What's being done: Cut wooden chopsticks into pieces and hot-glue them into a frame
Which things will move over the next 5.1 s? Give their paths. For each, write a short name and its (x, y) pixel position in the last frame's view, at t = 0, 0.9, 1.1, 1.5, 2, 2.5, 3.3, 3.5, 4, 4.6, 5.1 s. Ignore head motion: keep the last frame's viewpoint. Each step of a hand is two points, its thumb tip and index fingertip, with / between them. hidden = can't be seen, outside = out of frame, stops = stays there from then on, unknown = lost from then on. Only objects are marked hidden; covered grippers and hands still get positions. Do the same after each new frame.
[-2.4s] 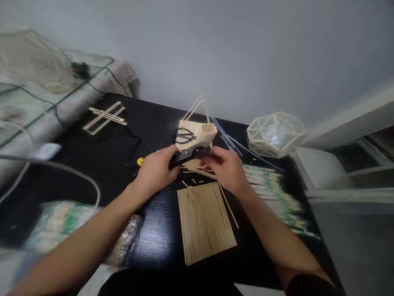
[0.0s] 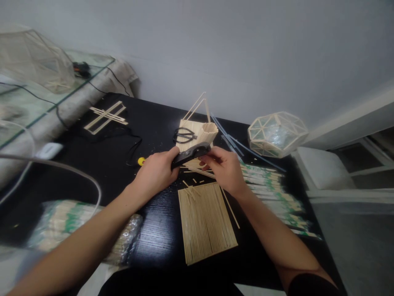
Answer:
black cutting pliers: (188, 155) (189, 154) (189, 154) (188, 154) (189, 154) (175, 139) (181, 142) (190, 150) (196, 164) (193, 165) (194, 170)
short wooden chopstick piece: hidden hidden hidden hidden hidden (192, 155) (190, 172) (193, 177) (197, 185) stops
left hand: (176, 163)/(176, 164) (177, 163)/(179, 159) (176, 163)/(178, 159) (175, 164)/(176, 162) (176, 164)/(175, 162) (189, 157)/(188, 158) (187, 159)/(183, 163) (192, 166)/(188, 170) (199, 178)/(193, 182) (198, 182)/(196, 178) (197, 184)/(195, 181)
right hand: (200, 156)/(198, 159) (200, 154)/(198, 158) (200, 155)/(199, 159) (200, 155)/(199, 159) (198, 156)/(197, 158) (192, 161)/(194, 158) (192, 179)/(193, 173) (196, 181)/(197, 175) (198, 183)/(198, 176) stops

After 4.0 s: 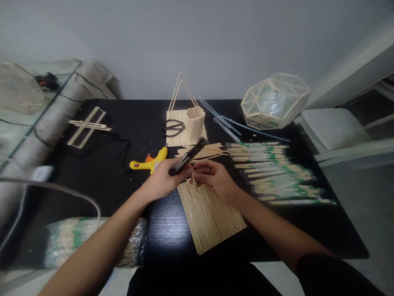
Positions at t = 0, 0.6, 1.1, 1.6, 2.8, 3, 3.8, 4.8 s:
black cutting pliers: (188, 156) (185, 158) (187, 163) (189, 160) (188, 166) (187, 163) (185, 152) (189, 156)
left hand: (193, 171)/(189, 175) (194, 174)/(191, 170) (193, 176)/(192, 173) (196, 176)/(187, 173) (188, 180)/(187, 176) (190, 177)/(186, 173) (195, 169)/(190, 161) (193, 171)/(189, 175)
right hand: (192, 176)/(194, 168) (194, 177)/(195, 169) (195, 175)/(196, 166) (198, 172)/(196, 162) (188, 185)/(196, 184) (188, 185)/(189, 181) (191, 179)/(190, 181) (192, 176)/(190, 181)

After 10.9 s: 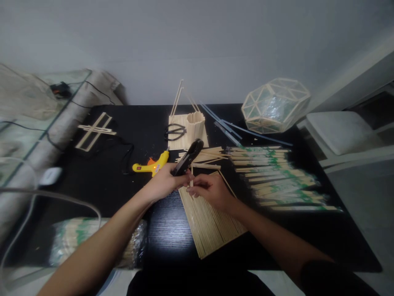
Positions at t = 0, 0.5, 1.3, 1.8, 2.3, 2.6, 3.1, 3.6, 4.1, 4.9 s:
black cutting pliers: (188, 158) (189, 158) (179, 152) (165, 145) (169, 146) (177, 155) (184, 162) (185, 163) (185, 163) (178, 153)
short wooden chopstick piece: (192, 176) (193, 173) (190, 169) (181, 161) (193, 155) (192, 155) (186, 159) (187, 160) (187, 159) (200, 170)
left hand: (196, 180)/(190, 179) (196, 178)/(190, 178) (191, 169)/(186, 171) (183, 162)/(178, 164) (171, 155)/(173, 151) (175, 162)/(180, 153) (178, 169)/(187, 155) (178, 171)/(187, 161) (179, 171)/(185, 166) (170, 160)/(175, 157)
right hand: (186, 190)/(189, 189) (190, 183)/(189, 189) (186, 177)/(185, 183) (175, 169)/(180, 180) (191, 162)/(193, 171) (192, 168)/(196, 179) (189, 175)/(193, 182) (188, 174)/(195, 182) (189, 173)/(195, 183) (200, 177)/(207, 184)

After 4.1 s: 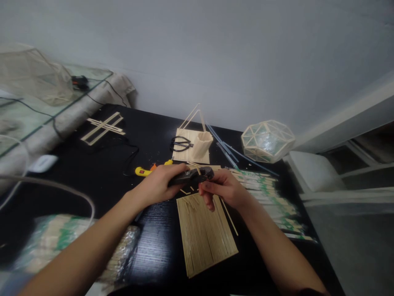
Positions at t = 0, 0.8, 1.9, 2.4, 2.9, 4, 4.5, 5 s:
black cutting pliers: (191, 174) (185, 164) (190, 170) (191, 170) (191, 176) (190, 183) (187, 176) (189, 171)
short wooden chopstick piece: (199, 172) (202, 184) (198, 172) (199, 167) (199, 173) (202, 179) (207, 179) hidden
left hand: (184, 181)/(190, 178) (177, 169)/(181, 167) (190, 174)/(181, 181) (190, 177)/(181, 180) (188, 184)/(185, 183) (194, 189)/(181, 185) (191, 180)/(173, 185) (191, 177)/(172, 184)
right hand: (201, 184)/(202, 194) (201, 190)/(206, 198) (199, 175)/(197, 177) (201, 173)/(199, 181) (203, 183)/(201, 190) (200, 178)/(203, 180) (202, 174)/(205, 175) (266, 140)/(267, 142)

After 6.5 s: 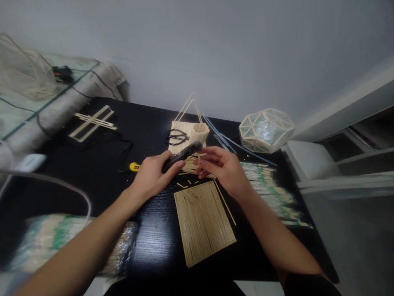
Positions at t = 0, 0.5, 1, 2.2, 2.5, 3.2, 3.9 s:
black cutting pliers: (183, 155) (187, 159) stops
left hand: (182, 161)/(174, 167) (184, 167)/(177, 166) stops
right hand: (196, 162)/(197, 153) (196, 164)/(200, 162) (198, 163)/(199, 162) (194, 165)/(200, 164) (194, 166)/(200, 166) stops

